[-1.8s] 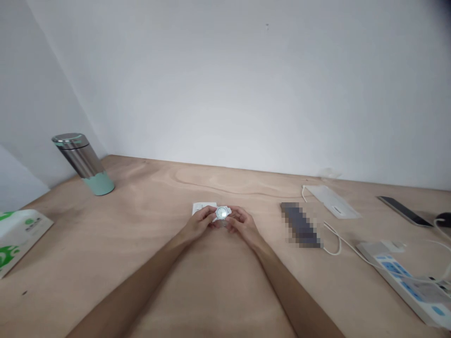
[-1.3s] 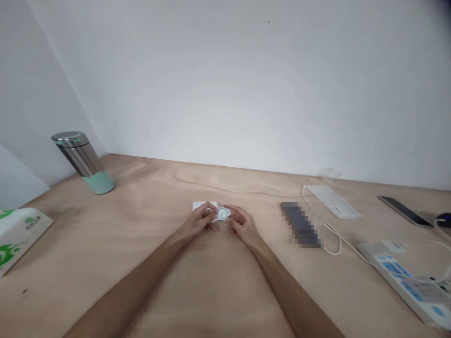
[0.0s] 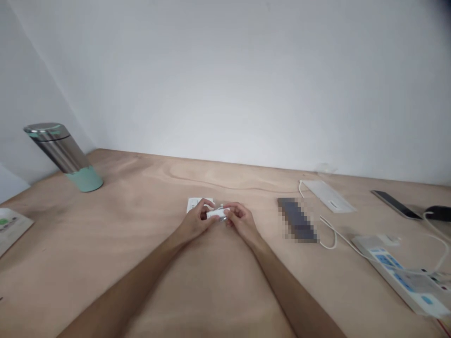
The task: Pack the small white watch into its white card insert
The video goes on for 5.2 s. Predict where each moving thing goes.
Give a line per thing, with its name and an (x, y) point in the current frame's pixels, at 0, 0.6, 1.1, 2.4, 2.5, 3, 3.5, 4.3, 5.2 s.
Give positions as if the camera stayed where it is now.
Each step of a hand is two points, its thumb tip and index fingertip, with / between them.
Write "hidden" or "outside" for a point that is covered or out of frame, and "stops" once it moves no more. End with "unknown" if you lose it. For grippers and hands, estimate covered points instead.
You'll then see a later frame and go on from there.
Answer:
white card insert in clear sleeve: (199, 204) (199, 204) (199, 204) (205, 208) (206, 207) (212, 211) (207, 210) stops
left hand: (219, 218)/(214, 210) (212, 208)/(214, 207) (220, 226)/(222, 207) (213, 218)/(211, 194) (213, 217)/(210, 194) (218, 220)/(215, 199) (215, 219)/(211, 206) (210, 219)/(214, 206) (199, 220)/(208, 203)
right hand: (225, 211)/(224, 208) (224, 213)/(223, 209) (227, 209)/(230, 203) (232, 204)/(237, 206) (232, 204)/(237, 208) (225, 205)/(223, 211) (220, 208)/(217, 218) (222, 210)/(217, 210) (223, 217)/(216, 202)

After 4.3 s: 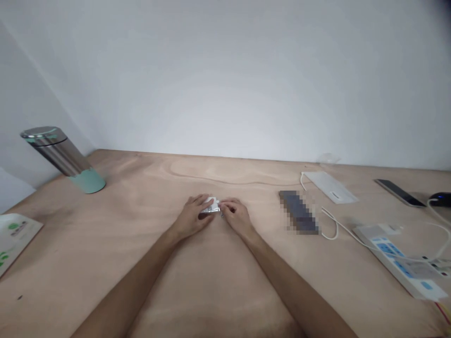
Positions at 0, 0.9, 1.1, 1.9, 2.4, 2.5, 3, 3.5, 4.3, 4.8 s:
white card insert in clear sleeve: (211, 206) (210, 206) (211, 206) (213, 204) (217, 199) (218, 199) (220, 204) (216, 206) (217, 203) (218, 201)
left hand: (212, 214)/(216, 200) (202, 215)/(210, 198) (201, 215)/(208, 199) (202, 208)/(210, 198) (207, 206)/(203, 190) (206, 206)/(205, 190) (205, 214)/(212, 199) (204, 211)/(211, 200) (202, 208)/(209, 201) (205, 205)/(211, 200)
right hand: (224, 205)/(219, 205) (225, 211)/(218, 196) (225, 211)/(218, 196) (225, 208)/(218, 199) (226, 202)/(230, 192) (227, 201)/(232, 192) (230, 201)/(234, 196) (234, 209)/(226, 202) (234, 208)/(226, 199) (232, 202)/(228, 196)

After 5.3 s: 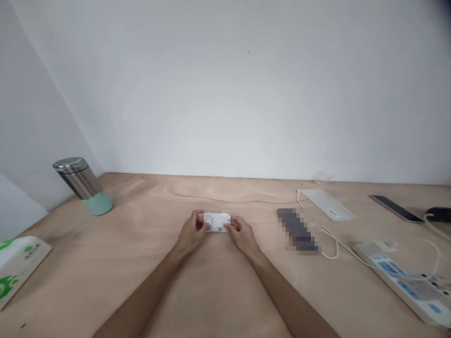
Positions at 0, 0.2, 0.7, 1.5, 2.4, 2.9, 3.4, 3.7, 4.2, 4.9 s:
white card insert in clear sleeve: (216, 223) (218, 224) (215, 229) (214, 230) (213, 230) (208, 231) (209, 232) (209, 233) (203, 229) (205, 229)
left hand: (208, 222)/(206, 212) (208, 225)/(208, 212) (206, 228)/(208, 218) (219, 239)/(213, 214) (216, 240)/(217, 221) (213, 240)/(213, 223) (212, 242)/(213, 223) (210, 242)/(212, 222) (205, 238)/(205, 219) (213, 228)/(209, 218)
right hand: (226, 223)/(227, 219) (227, 224)/(230, 215) (223, 231)/(225, 215) (227, 231)/(222, 223) (224, 230)/(226, 226) (225, 233)/(225, 230) (222, 238)/(218, 228) (223, 240)/(220, 230) (228, 228)/(229, 223) (234, 217)/(234, 220)

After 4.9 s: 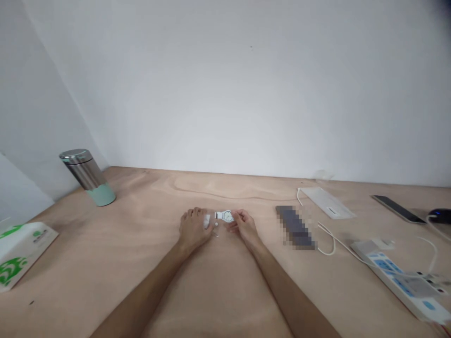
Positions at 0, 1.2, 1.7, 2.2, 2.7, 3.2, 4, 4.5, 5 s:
small white watch: (227, 216) (228, 220) (230, 227) (222, 218) (220, 219) (223, 221) (223, 219) (222, 221) (221, 217)
white card insert in clear sleeve: (203, 222) (194, 218) stops
left hand: (211, 221)/(207, 212) (213, 229)/(223, 222) (225, 239)/(230, 234) (215, 221)/(213, 223) (217, 223)/(216, 216) (214, 225)/(220, 219) (215, 221)/(213, 210) (216, 231)/(218, 219) (212, 222)/(213, 215)
right hand: (232, 210)/(232, 214) (231, 213)/(232, 215) (231, 211)/(231, 220) (226, 217)/(224, 217) (226, 216)/(228, 221) (227, 215)/(226, 216) (227, 217)/(226, 214) (229, 217)/(227, 213) (227, 220)/(225, 214)

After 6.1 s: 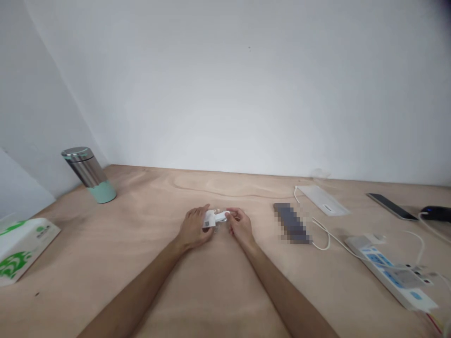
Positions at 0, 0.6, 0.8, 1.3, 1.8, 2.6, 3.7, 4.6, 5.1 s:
white card insert in clear sleeve: (208, 219) (212, 222) (211, 222) (212, 222) (212, 221) (211, 223) (211, 213) (218, 218) (217, 218)
left hand: (211, 226)/(211, 206) (216, 228)/(215, 214) (216, 228)/(212, 218) (217, 228)/(214, 220) (216, 228)/(213, 220) (212, 230)/(217, 215) (208, 212)/(201, 203) (202, 222)/(211, 217) (202, 223)/(210, 215)
right hand: (227, 211)/(227, 210) (222, 215)/(220, 221) (221, 217)/(216, 224) (223, 218)/(221, 210) (221, 220)/(222, 205) (222, 222)/(215, 211) (222, 216)/(219, 214) (228, 213)/(231, 212) (234, 219)/(225, 212)

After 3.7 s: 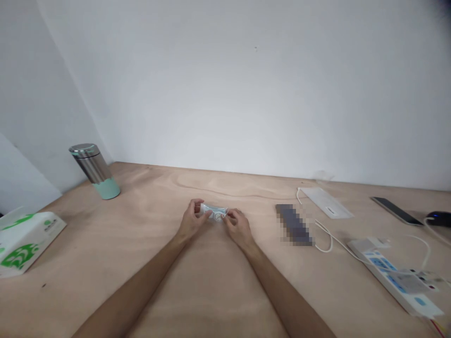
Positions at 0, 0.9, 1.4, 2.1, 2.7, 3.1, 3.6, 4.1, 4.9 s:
left hand: (211, 211)/(204, 202) (204, 220)/(213, 216) (204, 222)/(212, 214) (204, 205)/(209, 210) (210, 219)/(210, 206) (212, 219)/(212, 209) (210, 219)/(212, 212) (208, 220)/(213, 211) (219, 226)/(221, 211)
right hand: (224, 216)/(222, 213) (230, 213)/(233, 211) (236, 218)/(227, 211) (229, 214)/(229, 209) (228, 213)/(229, 218) (225, 218)/(229, 205) (236, 217)/(230, 212) (229, 221)/(225, 215) (227, 218)/(227, 216)

